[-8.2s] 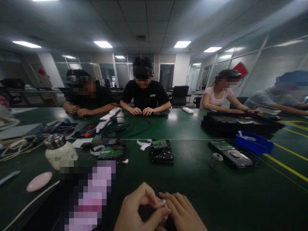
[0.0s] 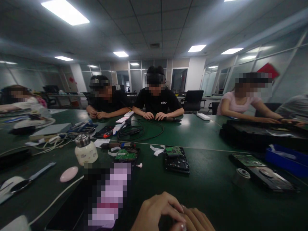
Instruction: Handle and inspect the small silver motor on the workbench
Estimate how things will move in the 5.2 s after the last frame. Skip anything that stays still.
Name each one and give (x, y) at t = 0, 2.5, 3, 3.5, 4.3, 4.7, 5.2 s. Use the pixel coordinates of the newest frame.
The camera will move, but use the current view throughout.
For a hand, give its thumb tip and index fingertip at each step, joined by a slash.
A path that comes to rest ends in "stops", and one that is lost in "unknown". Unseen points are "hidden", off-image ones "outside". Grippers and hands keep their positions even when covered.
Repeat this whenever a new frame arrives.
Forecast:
small silver cylindrical motor: (182, 228) outside (178, 230) (178, 229) (176, 229) (178, 230) (175, 229)
left hand: (178, 228)/(183, 222) (167, 218)/(177, 224) (158, 195)/(160, 195) (171, 207)/(168, 215) (174, 223)/(181, 220) (177, 223)/(179, 219) (161, 197)/(165, 198)

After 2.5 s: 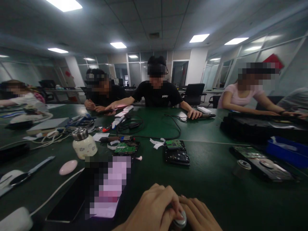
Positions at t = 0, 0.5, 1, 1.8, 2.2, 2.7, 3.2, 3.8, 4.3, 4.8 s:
small silver cylindrical motor: (180, 221) (179, 219) (178, 218) (176, 218) (178, 220) (175, 218) (178, 220) (180, 220) (178, 217) (178, 216)
left hand: (167, 208)/(177, 213) (158, 186)/(160, 186) (172, 198)/(169, 206) (174, 213)/(181, 210) (177, 212)/(179, 209) (161, 188)/(165, 189) (175, 207)/(171, 212) (174, 214)/(180, 210) (173, 201)/(170, 203) (161, 188)/(162, 189)

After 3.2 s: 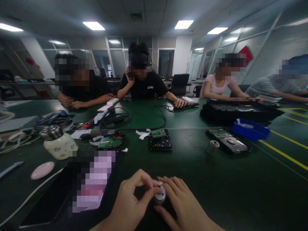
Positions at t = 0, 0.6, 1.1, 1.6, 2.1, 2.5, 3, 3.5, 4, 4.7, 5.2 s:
small silver cylindrical motor: (160, 196) (161, 195) (160, 193) (160, 192) (161, 190) (162, 207) (160, 209) (163, 208) (162, 208) (160, 213) (160, 216)
left hand: (156, 186)/(152, 191) (155, 192)/(159, 188) (154, 182)/(151, 184) (146, 173)/(147, 173) (150, 187)/(146, 194) (155, 203)/(150, 219) (154, 208)/(149, 226) (158, 209)/(160, 216) (159, 212)/(167, 205) (146, 189)/(144, 179) (154, 201)/(152, 190)
right hand: (158, 207)/(154, 187) (162, 206)/(155, 188) (159, 204)/(155, 185) (154, 206)/(155, 183) (159, 203)/(160, 185) (159, 208)/(160, 195) (156, 215)/(158, 204) (158, 211)/(158, 201) (158, 211)/(158, 200) (149, 223)/(161, 211) (151, 220)/(157, 202)

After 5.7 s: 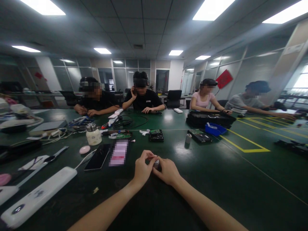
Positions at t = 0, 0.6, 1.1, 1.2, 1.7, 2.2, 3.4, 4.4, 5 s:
left hand: (156, 155)/(155, 154) (157, 155)/(156, 155) (156, 155)/(155, 155) (157, 155)/(155, 156) (157, 157)/(155, 154) (146, 147)/(144, 147) (153, 157)/(150, 162) (155, 159)/(151, 157) (157, 156)/(154, 156)

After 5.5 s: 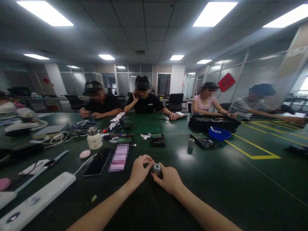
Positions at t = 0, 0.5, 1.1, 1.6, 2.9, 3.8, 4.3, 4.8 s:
left hand: (155, 160)/(154, 159) (157, 164)/(155, 164) (157, 165)/(157, 163) (156, 164)/(156, 162) (157, 165)/(155, 165) (158, 164)/(156, 163) (147, 160)/(146, 156) (154, 163)/(153, 160)

